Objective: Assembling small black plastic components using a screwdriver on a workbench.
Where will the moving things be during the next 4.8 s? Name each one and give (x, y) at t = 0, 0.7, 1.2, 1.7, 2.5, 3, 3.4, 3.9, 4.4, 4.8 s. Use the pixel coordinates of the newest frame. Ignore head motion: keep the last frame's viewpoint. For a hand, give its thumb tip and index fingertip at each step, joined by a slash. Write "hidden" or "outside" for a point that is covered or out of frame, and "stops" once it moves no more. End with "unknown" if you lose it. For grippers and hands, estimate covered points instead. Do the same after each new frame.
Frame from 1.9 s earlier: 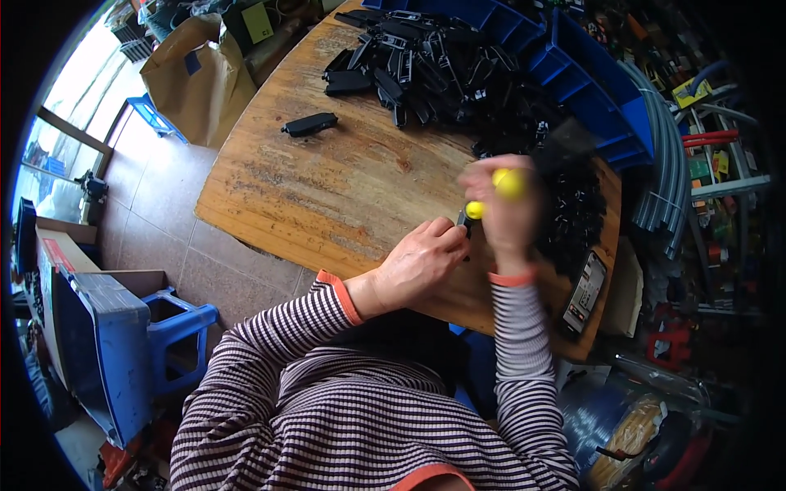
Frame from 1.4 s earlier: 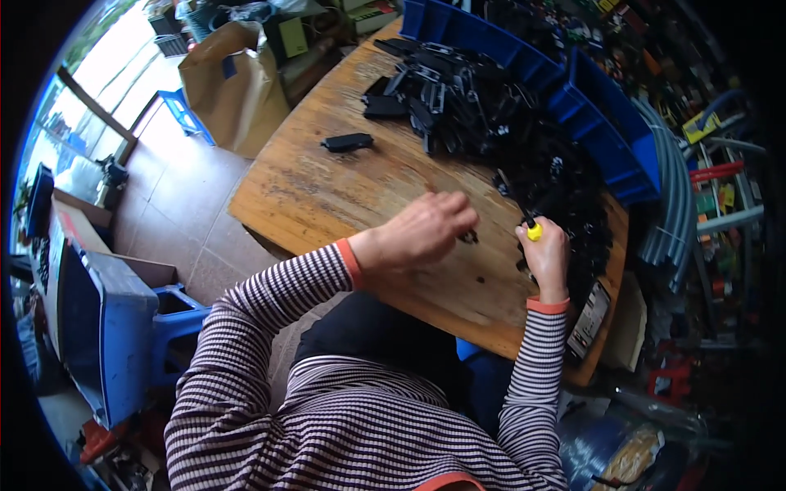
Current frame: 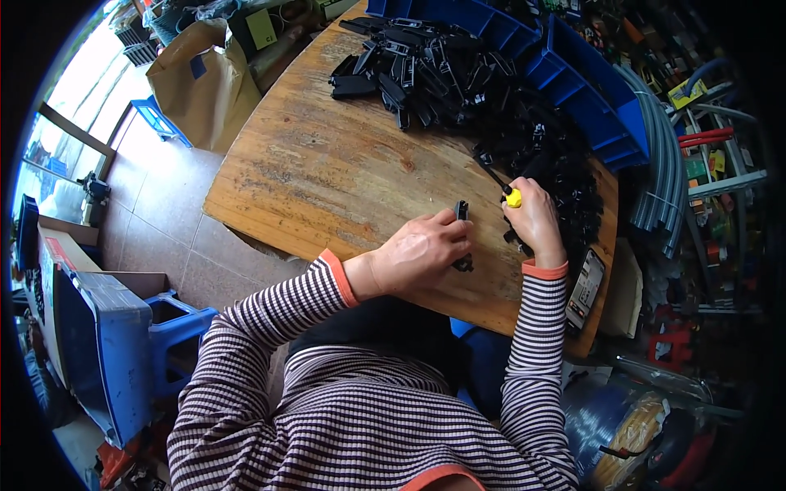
yellow-handled screwdriver: (511, 195) (487, 211) (473, 215) (563, 180) (522, 215) (521, 212) (532, 210) (461, 212) (460, 216) (498, 162)
black plastic component: hidden hidden hidden hidden (356, 64) (429, 207) (451, 235) stops
left hand: (447, 262)/(470, 242) (449, 265)/(470, 244) (447, 269)/(457, 256) (454, 256)/(472, 243) (348, 92)/(352, 80) (423, 191)/(423, 188) (445, 230)/(452, 224) (431, 258)/(444, 243) stops
right hand: (505, 200)/(511, 188) (474, 210)/(478, 198) (470, 205)/(476, 200) (535, 171)/(540, 175) (507, 222)/(513, 214) (508, 222)/(514, 211) (501, 209)/(511, 200) (459, 204)/(460, 198) (463, 211)/(463, 203) (482, 148)/(483, 154)

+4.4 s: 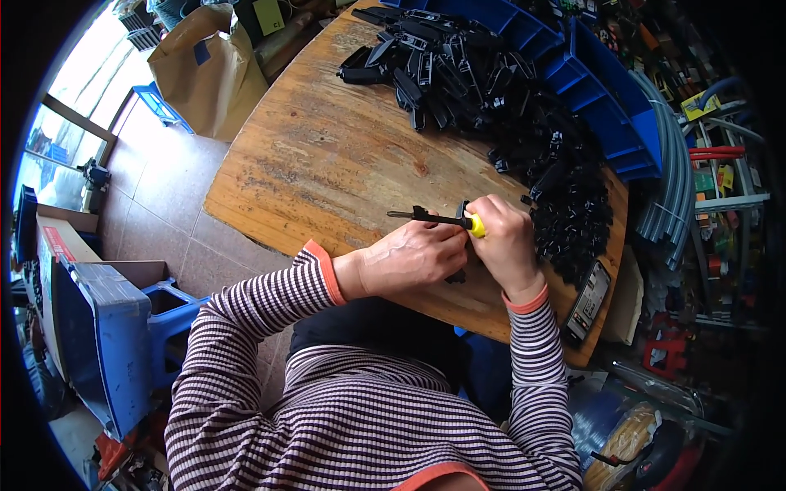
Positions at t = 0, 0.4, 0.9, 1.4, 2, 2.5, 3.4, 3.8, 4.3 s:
yellow-handled screwdriver: (473, 225) (518, 176) (526, 202) (519, 206) (539, 216) (506, 224) (534, 198) (532, 255) (521, 244)
black plastic component: (458, 243) (459, 239) (492, 163) hidden hidden hidden hidden hidden hidden
black plastic component: hidden hidden hidden hidden (470, 256) (480, 228) (478, 236) (484, 188) hidden
left hand: (440, 270)/(455, 254) (438, 265)/(453, 252) (497, 184)/(511, 173) (524, 68)/(525, 52) (462, 250)/(483, 247) (450, 258)/(476, 248) (450, 267)/(471, 257) (477, 197)/(489, 187) (462, 135)/(461, 125)
right hand: (476, 220)/(477, 212) (503, 160)/(503, 165) (520, 201)/(528, 193) (515, 203)/(525, 197) (520, 205)/(528, 200) (493, 218)/(501, 213) (530, 187)/(532, 187) (522, 250)/(528, 238) (517, 247)/(521, 230)

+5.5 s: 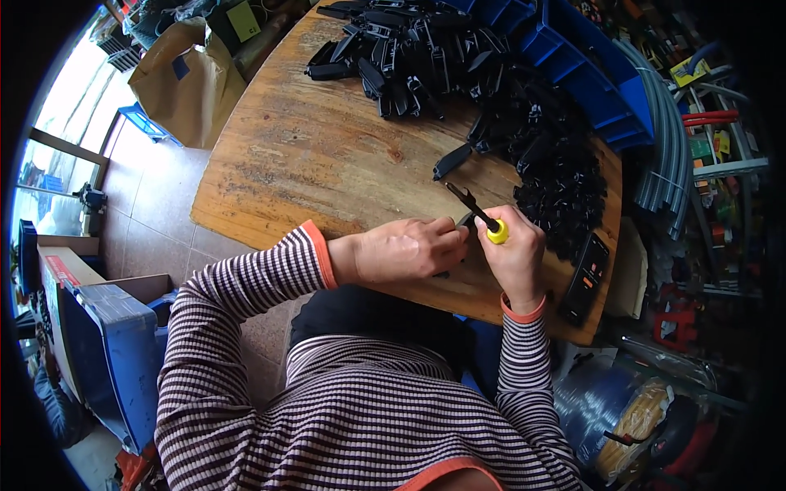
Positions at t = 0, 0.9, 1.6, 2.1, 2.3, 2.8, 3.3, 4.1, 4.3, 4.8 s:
yellow-handled screwdriver: (495, 228) (591, 208) (506, 242) (527, 201) (500, 181) (480, 202) (548, 164) (518, 226) (499, 232) (524, 229)
black plastic component: (453, 160) (453, 160) (448, 159) (448, 199) (455, 204) (458, 209) (456, 223) hidden hidden hidden
left hand: (436, 263)/(461, 249) (454, 261)/(473, 251) (433, 182)/(444, 166) (423, 215)/(453, 194) (431, 226)/(457, 201) (438, 230)/(459, 206) (443, 224)/(471, 205) (457, 57)/(473, 55) (420, 81)/(436, 75) (421, 198)/(434, 193)
right hand: (482, 225)/(489, 216) (542, 186)/(546, 183) (499, 242)/(505, 232) (496, 199)/(507, 191) (478, 181)/(487, 171) (474, 188)/(474, 180) (501, 145)/(506, 146) (502, 222)/(511, 214) (490, 233)/(494, 221) (506, 223)/(513, 216)

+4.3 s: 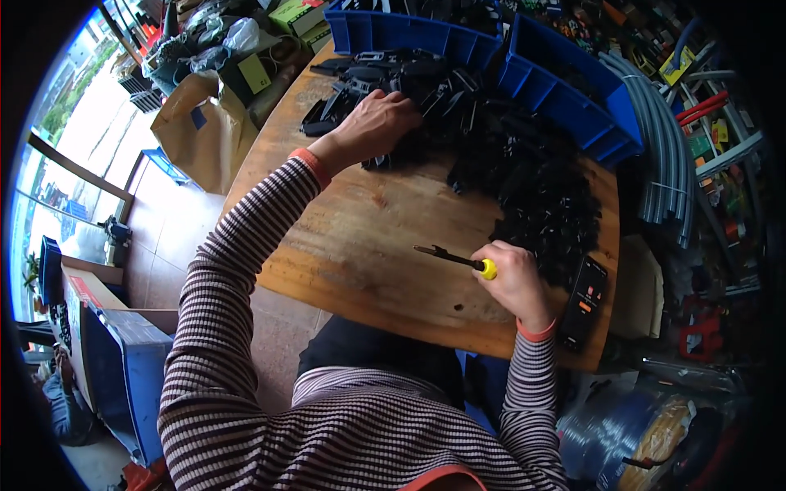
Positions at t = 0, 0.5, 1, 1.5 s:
yellow-handled screwdriver: (485, 268) (506, 262) (492, 236) (456, 236)
black plastic component: hidden (413, 232) (443, 228) (443, 231)
left hand: (402, 132)/(416, 124) (404, 241)/(415, 235) (426, 266)/(446, 254) (421, 274)/(441, 259)
right hand: (477, 269)/(479, 257) (488, 258)/(493, 250) (468, 228)/(476, 224) (455, 226)/(452, 219)

